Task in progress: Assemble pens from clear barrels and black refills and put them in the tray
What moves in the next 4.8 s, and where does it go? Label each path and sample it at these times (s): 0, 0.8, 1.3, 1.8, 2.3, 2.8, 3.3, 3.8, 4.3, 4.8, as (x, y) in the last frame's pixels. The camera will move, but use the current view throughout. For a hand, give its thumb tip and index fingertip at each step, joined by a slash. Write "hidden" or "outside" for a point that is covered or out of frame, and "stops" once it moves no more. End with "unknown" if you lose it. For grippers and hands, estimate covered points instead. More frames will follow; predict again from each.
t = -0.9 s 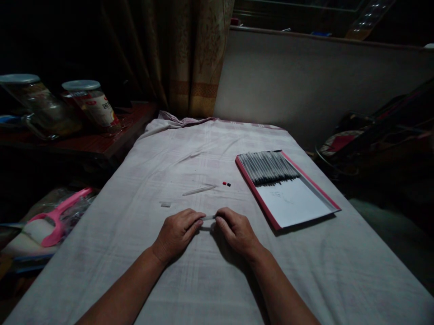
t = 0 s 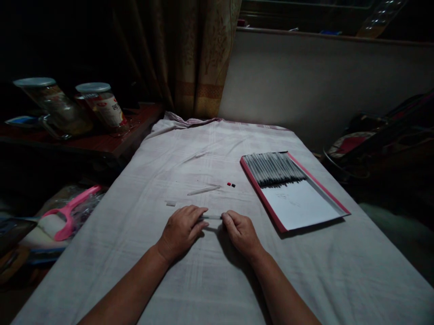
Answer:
clear pen with black refill: (214, 218) (216, 205) (213, 205) (205, 211) (207, 215) (208, 218) (247, 194) (279, 201) (270, 204) (272, 206)
clear pen cap: (170, 204) (172, 203) (177, 197) (182, 201) (191, 208) (193, 210) (233, 183) (267, 193) hidden hidden
left hand: (205, 222)/(207, 214) (174, 206)/(175, 200) (179, 197)/(179, 193) (183, 199)/(180, 197) (195, 205)/(191, 204) (195, 206)/(192, 205) (193, 208)/(192, 202) (194, 210)/(193, 206) (186, 202)/(188, 198) (186, 198)/(187, 197)
right hand: (223, 215)/(227, 230) (230, 209)/(225, 208) (229, 213)/(224, 210) (222, 218)/(217, 215) (221, 221)/(214, 220) (217, 222)/(211, 221) (260, 205)/(253, 199) (287, 205)/(283, 203) (277, 206)/(273, 207) (276, 208)/(272, 207)

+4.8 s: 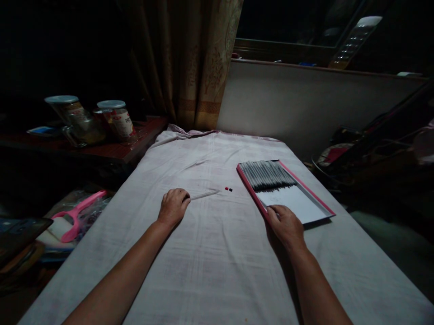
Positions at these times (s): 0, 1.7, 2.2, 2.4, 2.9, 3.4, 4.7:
clear pen with black refill: (265, 207) (274, 217) stops
empty clear pen barrel: (203, 195) (244, 193) stops
black smartphone: (26, 233) (31, 231) (19, 241) (8, 240) (155, 212) (202, 215) (200, 217)
left hand: (188, 200)/(189, 199) (55, 227)/(45, 218) (17, 247)/(2, 251) (3, 246)/outside (131, 210)/(164, 194) (190, 205)/(214, 207) (187, 205)/(208, 204)
right hand: (270, 209)/(266, 209) (236, 226)/(233, 222) (237, 235)/(231, 231) (238, 236)/(232, 232) (233, 250)/(222, 244) (219, 240)/(215, 231) (220, 244)/(214, 237)

